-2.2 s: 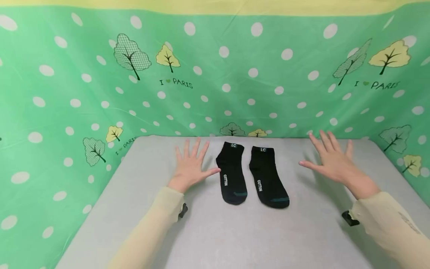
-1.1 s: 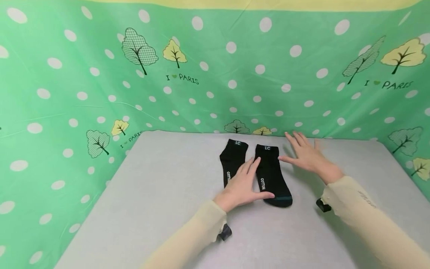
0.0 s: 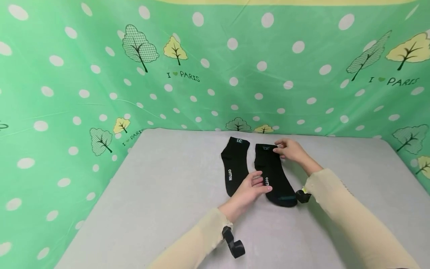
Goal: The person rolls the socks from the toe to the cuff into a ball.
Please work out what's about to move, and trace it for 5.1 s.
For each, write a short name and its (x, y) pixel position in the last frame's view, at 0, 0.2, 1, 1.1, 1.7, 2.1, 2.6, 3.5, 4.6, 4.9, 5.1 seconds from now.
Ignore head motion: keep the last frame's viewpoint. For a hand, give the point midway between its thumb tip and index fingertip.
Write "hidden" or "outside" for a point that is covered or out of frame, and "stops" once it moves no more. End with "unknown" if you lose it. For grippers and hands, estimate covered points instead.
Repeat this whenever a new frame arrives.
black ankle sock: (274, 175) (274, 175) (258, 166) (255, 165) (236, 164) (236, 167) (236, 167) (236, 167) (235, 163) (234, 168) (234, 169)
black ankle sock: (235, 166) (235, 166) (235, 166) (235, 166) hidden hidden hidden (233, 165) (229, 158) (226, 165) (227, 168)
left hand: (265, 181) (267, 183) (247, 175) (242, 174) (224, 174) (224, 179) (231, 186) (230, 193) (227, 180) (226, 182) (225, 184)
right hand: (273, 147) (273, 146) (267, 133) (264, 132) (244, 134) (246, 142) (248, 162) (246, 196) (242, 185) stops

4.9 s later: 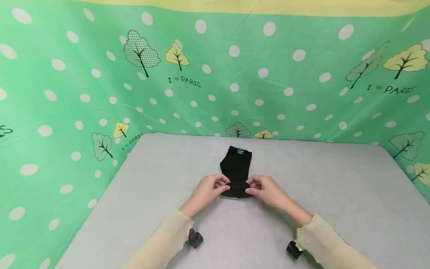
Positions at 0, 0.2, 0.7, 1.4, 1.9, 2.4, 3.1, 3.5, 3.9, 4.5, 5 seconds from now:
left hand: (227, 187) (226, 190) (226, 197) (224, 187) (223, 185) (223, 186) (225, 189) (226, 190) (225, 184) (224, 179) (225, 171)
right hand: (244, 190) (246, 191) (246, 196) (247, 189) (248, 186) (249, 187) (245, 188) (244, 190) (243, 186) (243, 183) (246, 176)

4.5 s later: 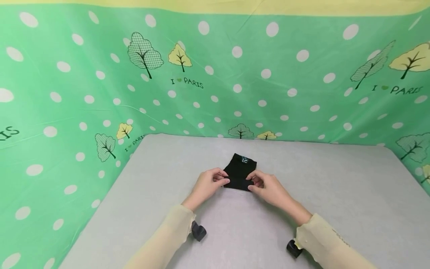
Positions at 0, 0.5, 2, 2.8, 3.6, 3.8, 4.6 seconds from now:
black ankle sock: (240, 173) (240, 171) (242, 172) (245, 171) (245, 169) (245, 169) (245, 165)
black ankle sock: (240, 174) (240, 172) (242, 173) (245, 171) (245, 169) (245, 169) (245, 165)
left hand: (226, 180) (228, 172) (232, 175) (236, 168) (237, 167) stops
right hand: (246, 185) (249, 177) (249, 177) (253, 174) (253, 169) stops

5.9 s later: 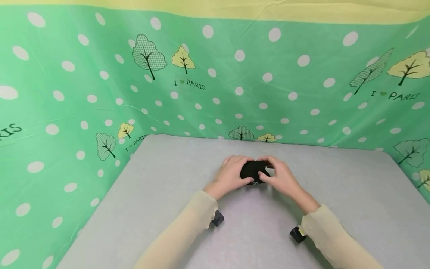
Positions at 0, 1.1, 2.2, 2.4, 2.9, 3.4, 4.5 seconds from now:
black ankle sock: (254, 171) (257, 170) (259, 176) (258, 176) (257, 175) (259, 175) (260, 183)
black ankle sock: (254, 171) (257, 170) (259, 176) (258, 176) (257, 175) (259, 175) (260, 183)
left hand: (252, 169) (255, 165) (258, 168) (258, 168) (253, 167) (253, 169) (258, 179)
right hand: (257, 167) (265, 170) (267, 169) (268, 169) (267, 169) (261, 171) (266, 169)

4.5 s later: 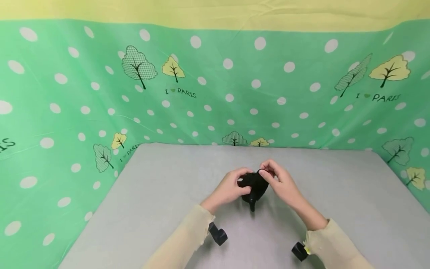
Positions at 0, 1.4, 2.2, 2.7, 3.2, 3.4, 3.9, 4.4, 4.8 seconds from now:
black ankle sock: (253, 187) (253, 185) (247, 169) (251, 170) (247, 172) (248, 172) (244, 171) (247, 173) (247, 175)
black ankle sock: (253, 187) (253, 185) (247, 169) (251, 170) (247, 172) (248, 172) (244, 171) (247, 173) (247, 175)
left hand: (251, 183) (250, 179) (238, 169) (238, 172) (238, 172) (240, 170) (237, 165) (239, 170) (241, 167)
right hand: (258, 173) (254, 171) (260, 170) (264, 161) (255, 169) (255, 169) (255, 166) (249, 171) (250, 170)

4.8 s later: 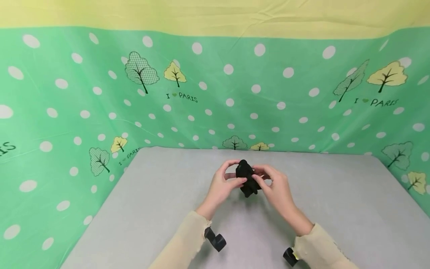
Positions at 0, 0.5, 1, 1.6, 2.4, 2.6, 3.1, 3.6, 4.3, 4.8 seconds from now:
black ankle sock: (247, 179) (247, 179) (249, 178) (244, 179) (245, 178) (246, 176) (246, 172) (243, 172) (242, 171) (247, 171)
black ankle sock: (247, 179) (247, 179) (249, 178) (244, 179) (245, 178) (246, 176) (246, 172) (243, 172) (242, 171) (247, 171)
right hand: (251, 173) (251, 177) (254, 174) (250, 179) (250, 179) (252, 178) (255, 177) (250, 181) (247, 185) (255, 180)

